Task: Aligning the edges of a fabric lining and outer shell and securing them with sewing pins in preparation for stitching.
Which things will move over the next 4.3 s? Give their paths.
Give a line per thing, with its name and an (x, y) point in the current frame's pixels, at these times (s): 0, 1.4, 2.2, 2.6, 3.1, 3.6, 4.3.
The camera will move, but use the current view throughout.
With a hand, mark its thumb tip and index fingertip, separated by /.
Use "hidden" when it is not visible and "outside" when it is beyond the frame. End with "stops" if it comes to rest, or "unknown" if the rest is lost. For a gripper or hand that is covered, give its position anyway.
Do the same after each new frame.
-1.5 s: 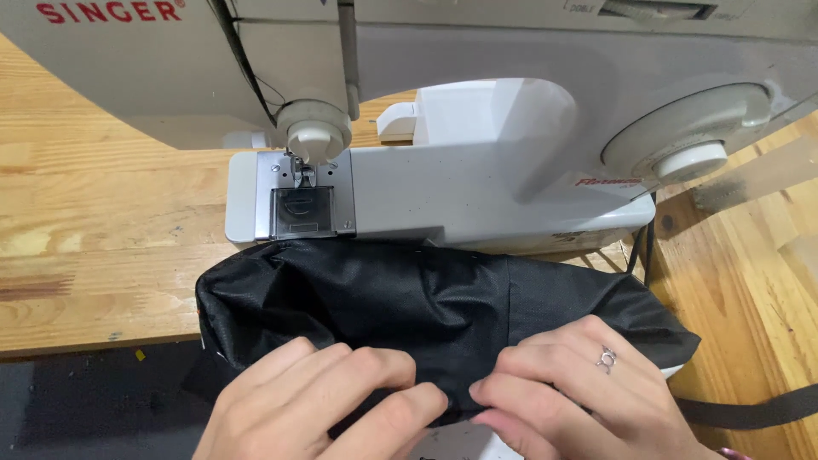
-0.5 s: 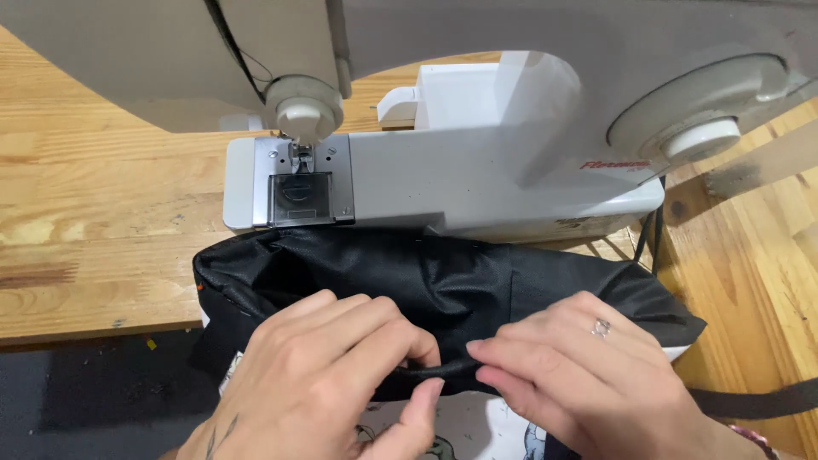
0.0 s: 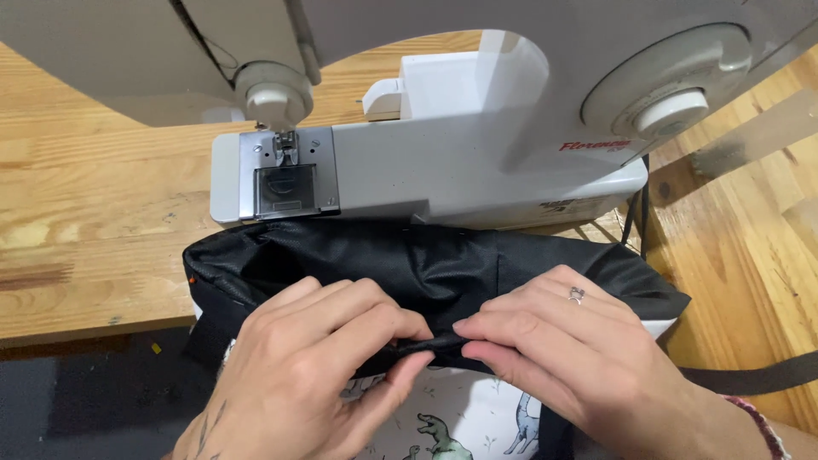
dinosaur-print bag with black lining: (432, 332) (427, 307) (438, 327) (440, 329) (436, 322) (432, 322) (438, 332)
sewing pin: hidden hidden (459, 357) (454, 360) (447, 364) (439, 369) (472, 370)
left hand: (429, 344)/(423, 339) (377, 336)/(379, 332) (440, 346)/(430, 348) (442, 341)/(430, 339) (445, 344)/(425, 345) (449, 359)/(420, 376) (427, 368)/(440, 363)
right hand: (469, 352)/(467, 326) (795, 285)/(793, 294) (493, 362)/(476, 354) (490, 353)/(474, 347) (475, 392)/(475, 365) (489, 390)/(481, 378) (482, 365)/(482, 370)

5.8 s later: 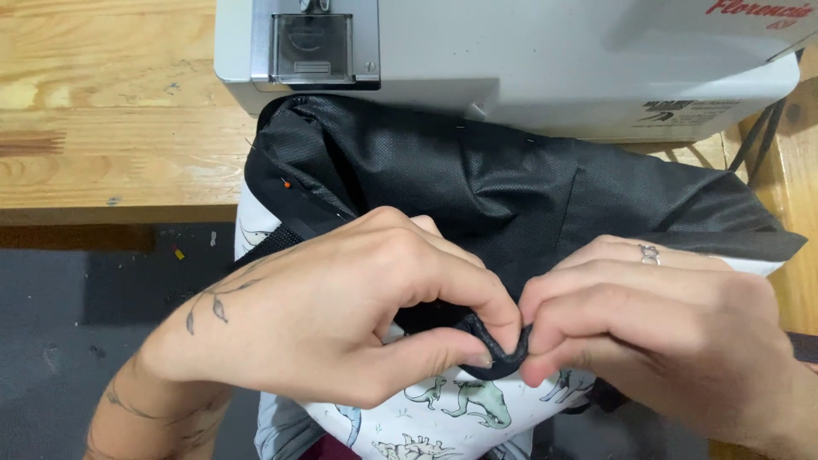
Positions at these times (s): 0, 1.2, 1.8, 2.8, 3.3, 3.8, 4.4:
dinosaur-print bag with black lining: (479, 268) (468, 276) (467, 275) (456, 297) (461, 291) (457, 286) (455, 283)
sewing pin: hidden hidden (499, 358) (472, 332) (482, 311) hidden hidden
left hand: (491, 356)/(512, 355) (484, 359)/(496, 371) (485, 350)/(510, 354) (435, 338)/(519, 321) (450, 319)/(431, 311) (492, 302)/(464, 289) (505, 302)/(477, 302)
right hand: (536, 357)/(537, 351) (553, 356)/(542, 353) (539, 363)/(545, 357) (513, 396)/(566, 345) (564, 323)/(572, 314) (566, 287)/(572, 274) (560, 289)/(566, 273)

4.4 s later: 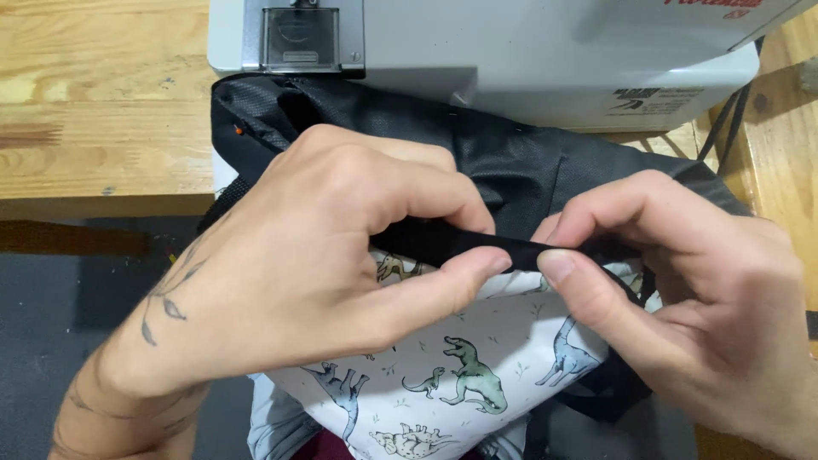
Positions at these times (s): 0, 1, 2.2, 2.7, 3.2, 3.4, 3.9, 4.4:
dinosaur-print bag with black lining: (454, 256) (480, 328) outside outside (457, 434) (420, 412) outside outside
left hand: (502, 261)/(475, 267) (434, 325)/(421, 330) unknown
right hand: (552, 261)/(557, 246) (589, 343)/(571, 323) outside outside outside/(560, 282) (505, 425)/(481, 336) unknown

